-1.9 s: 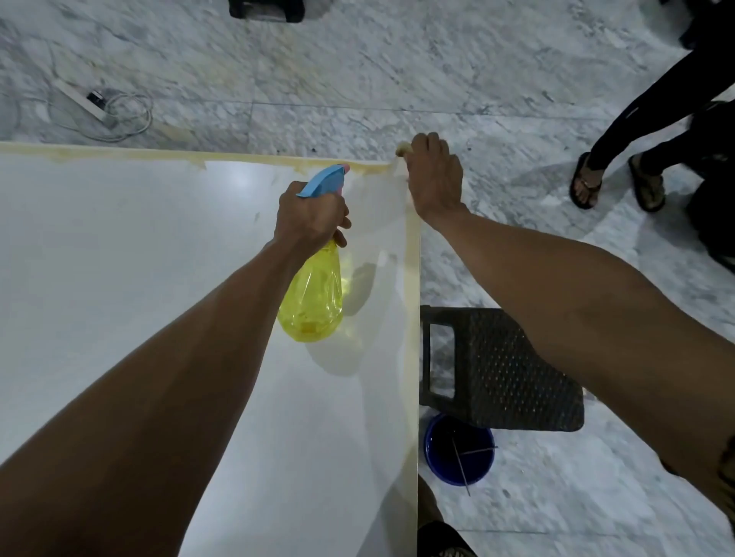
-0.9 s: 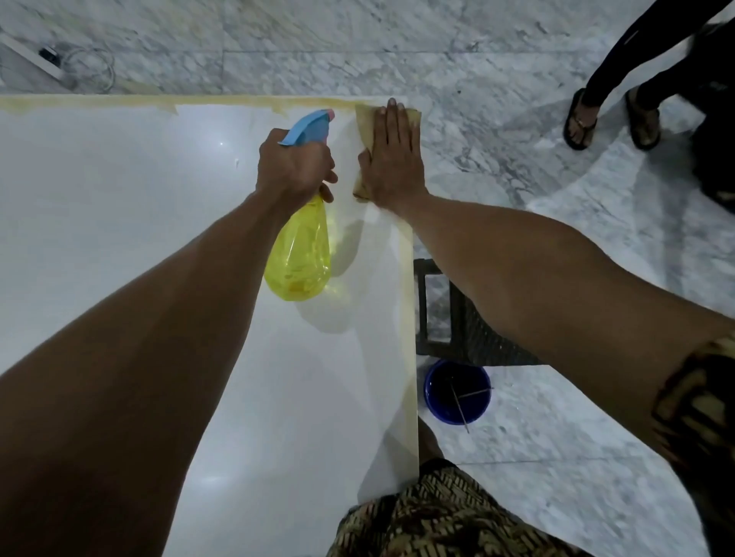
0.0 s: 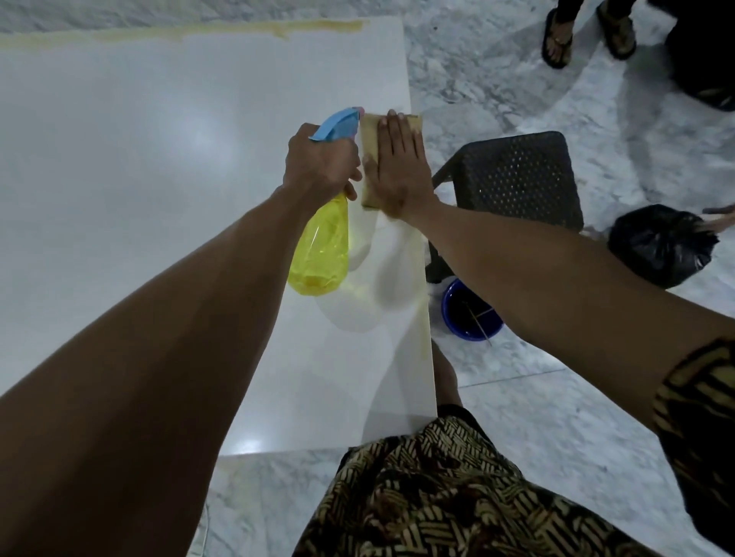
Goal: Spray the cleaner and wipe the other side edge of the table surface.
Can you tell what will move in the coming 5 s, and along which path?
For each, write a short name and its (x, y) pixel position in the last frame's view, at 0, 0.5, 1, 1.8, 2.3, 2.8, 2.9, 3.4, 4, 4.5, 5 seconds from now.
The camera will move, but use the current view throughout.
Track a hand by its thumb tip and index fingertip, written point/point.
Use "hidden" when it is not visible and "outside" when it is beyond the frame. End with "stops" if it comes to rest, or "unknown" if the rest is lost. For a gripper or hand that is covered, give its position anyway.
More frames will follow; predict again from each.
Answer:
yellow spray bottle with blue trigger head: (323, 218) (324, 280) (333, 273) (323, 269) (324, 303) (334, 354) (340, 358) (343, 414) (347, 496) (333, 543) (466, 518)
folded tan cloth: (388, 158) (385, 171) (385, 171) (386, 180) (396, 256) (397, 314) (400, 330) (402, 398) (401, 493) (482, 549) (609, 449)
left hand: (345, 152)/(349, 136) (351, 220)/(349, 204) (360, 209)/(355, 198) (361, 204)/(352, 211) (360, 248)/(360, 231) (370, 299)/(366, 271) (380, 303)/(375, 277) (378, 357)/(374, 335) (382, 439)/(382, 418) (401, 509)/(411, 468) (568, 455)/(611, 432)
right hand: (371, 155)/(389, 122) (368, 173)/(390, 137) (371, 172)/(389, 136) (369, 198)/(389, 156) (374, 266)/(394, 225) (376, 328)/(392, 286) (375, 345)/(390, 303) (381, 416)/(394, 371) (386, 501)/(392, 457) (523, 554)/(472, 517) (678, 462)/(592, 411)

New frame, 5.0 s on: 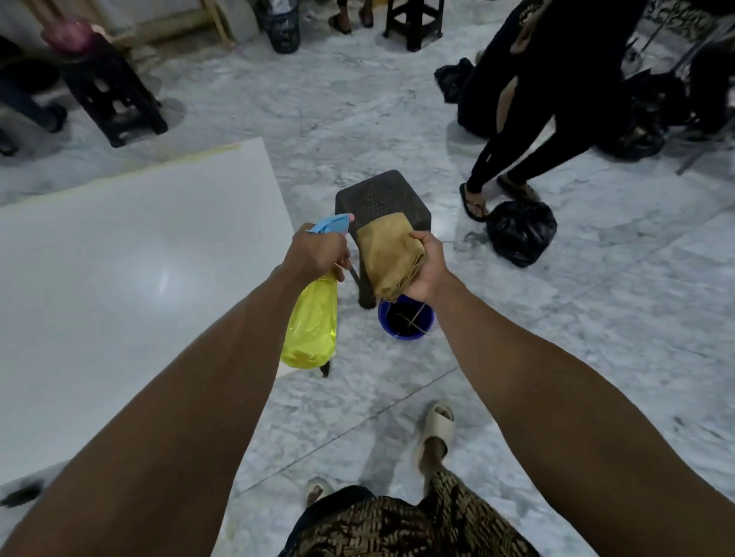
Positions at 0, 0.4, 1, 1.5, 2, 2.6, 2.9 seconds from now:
yellow spray bottle with blue trigger head: (315, 304) (337, 277) (281, 222) (253, 182) (227, 160) (239, 160) (241, 161)
folded tan cloth: (389, 255) (385, 215) (330, 172) (284, 144) (260, 148) (258, 157) (260, 156)
left hand: (338, 238)/(352, 221) (354, 214)/(358, 219) (296, 171)/(300, 177) (258, 148)/(265, 138) (232, 131)/(237, 119) (250, 128)/(249, 130) (248, 127)/(245, 131)
right hand: (404, 234)/(380, 244) (399, 192)/(375, 205) (339, 151)/(318, 168) (284, 128)/(276, 139) (250, 148)/(254, 140) (242, 165)/(251, 151) (241, 164)/(252, 149)

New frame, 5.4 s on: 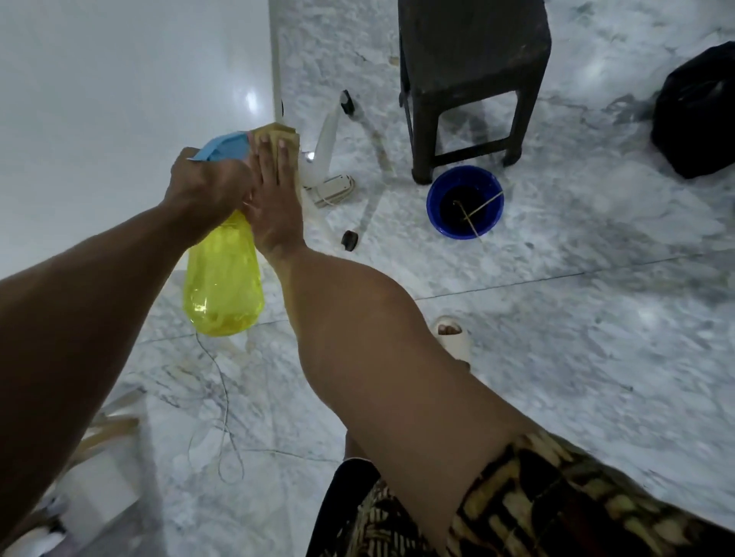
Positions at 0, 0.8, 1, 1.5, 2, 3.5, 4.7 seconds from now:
yellow spray bottle with blue trigger head: hidden hidden (228, 377) (339, 322) outside outside outside
folded tan cloth: hidden hidden (282, 317) (479, 237) outside outside outside

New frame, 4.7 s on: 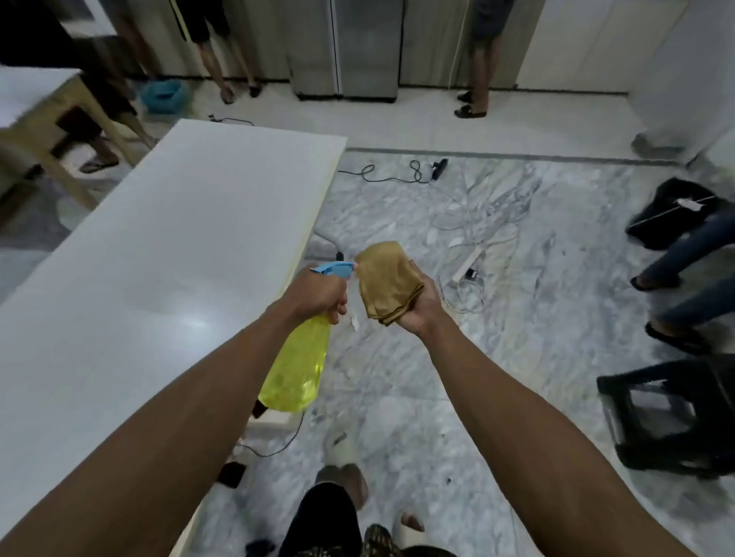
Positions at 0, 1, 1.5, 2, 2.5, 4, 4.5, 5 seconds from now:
yellow spray bottle with blue trigger head: (301, 348) (289, 155) (299, 131) (285, 148) (286, 151) (235, 267) (215, 307) (164, 417)
folded tan cloth: (387, 281) (347, 138) (350, 124) (341, 142) (339, 145) (303, 226) (276, 280) (247, 345)
left hand: (337, 289)/(356, 273) (313, 119)/(320, 123) (314, 108)/(322, 98) (303, 124)/(310, 119) (304, 128)/(313, 122) (257, 233)/(268, 225) (238, 269)/(252, 254) (193, 367)/(208, 361)
right hand: (405, 262)/(378, 269) (360, 126)/(341, 129) (350, 116)/(354, 122) (329, 140)/(340, 134) (332, 143)/(340, 136) (295, 229)/(302, 217) (264, 286)/(271, 269) (231, 354)/(241, 334)

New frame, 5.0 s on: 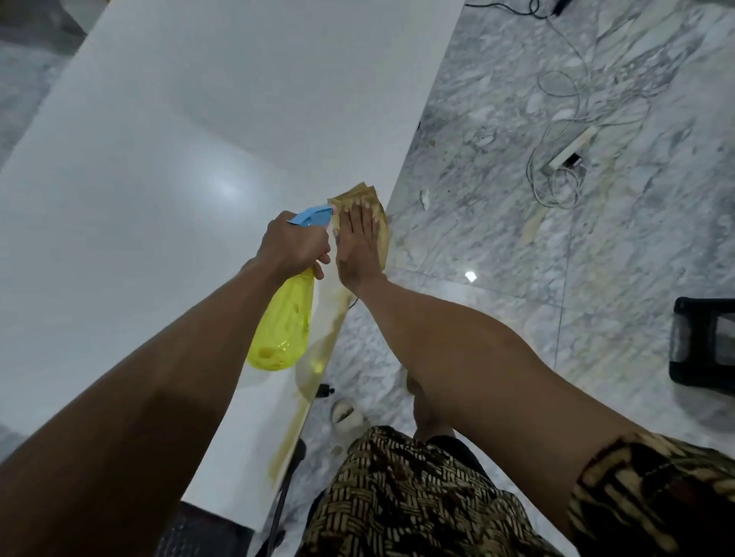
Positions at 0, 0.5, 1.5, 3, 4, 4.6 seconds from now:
yellow spray bottle with blue trigger head: (287, 302) (222, 423) outside (471, 89) outside outside
folded tan cloth: (361, 224) (316, 341) (244, 529) (559, 70) outside outside
left hand: (322, 248)/(329, 240) (258, 361)/(282, 330) outside/(179, 556) (553, 17)/(564, 27) outside outside
right hand: (342, 231)/(351, 208) (296, 352)/(305, 320) (224, 555)/(232, 511) (601, 30)/(548, 45) outside outside

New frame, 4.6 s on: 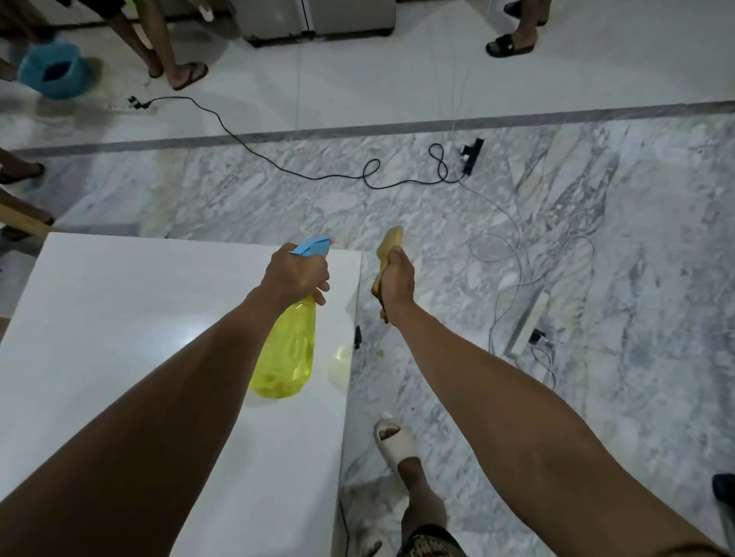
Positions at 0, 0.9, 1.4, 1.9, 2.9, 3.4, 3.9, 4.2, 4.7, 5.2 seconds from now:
yellow spray bottle with blue trigger head: (289, 331) (293, 314) (292, 347) (292, 385) outside outside outside outside outside outside
folded tan cloth: (388, 266) (357, 260) (351, 284) (345, 310) (318, 441) (316, 553) outside outside outside outside
right hand: (396, 252)/(389, 252) (330, 268)/(348, 248) unknown

